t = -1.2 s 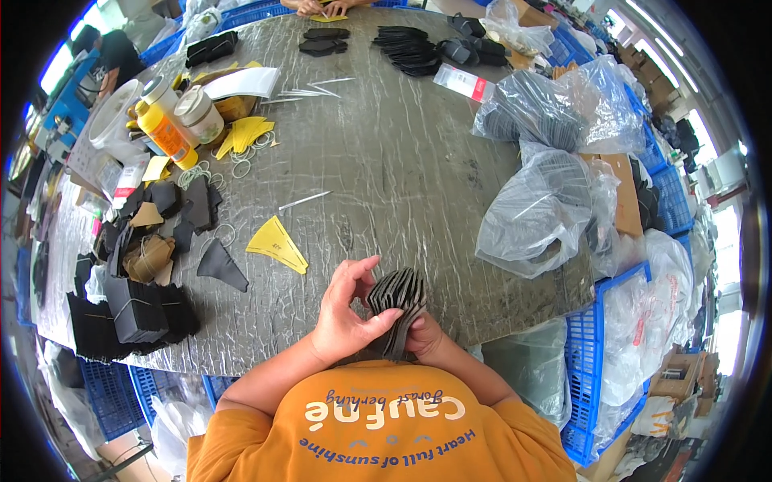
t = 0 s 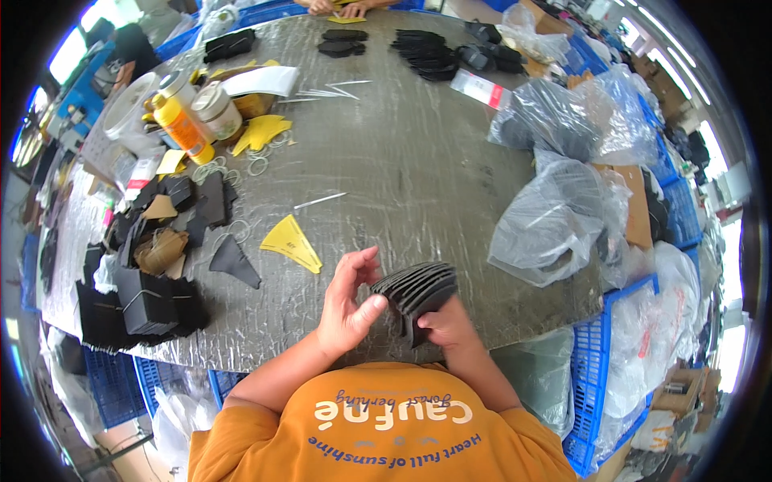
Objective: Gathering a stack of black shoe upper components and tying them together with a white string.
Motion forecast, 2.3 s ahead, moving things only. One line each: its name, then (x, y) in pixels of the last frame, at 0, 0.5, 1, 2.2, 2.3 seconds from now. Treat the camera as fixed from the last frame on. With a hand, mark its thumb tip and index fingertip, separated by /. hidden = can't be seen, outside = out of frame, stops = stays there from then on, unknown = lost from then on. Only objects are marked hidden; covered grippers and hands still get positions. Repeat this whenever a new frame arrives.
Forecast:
stack of black shoe upper pieces: (416, 295) (403, 292) (407, 283) (374, 306) (381, 297)
white string loop: (239, 230) (239, 230) hidden (381, 302) (382, 290)
left hand: (392, 309)/(376, 252) (398, 305)/(386, 251) (280, 242)/(277, 238) (379, 288)/(368, 285) (374, 289)/(362, 282)
right hand: (423, 325)/(405, 285) (405, 310)/(412, 278) (413, 308)/(396, 260) (384, 337)/(376, 309) (383, 327)/(380, 301)

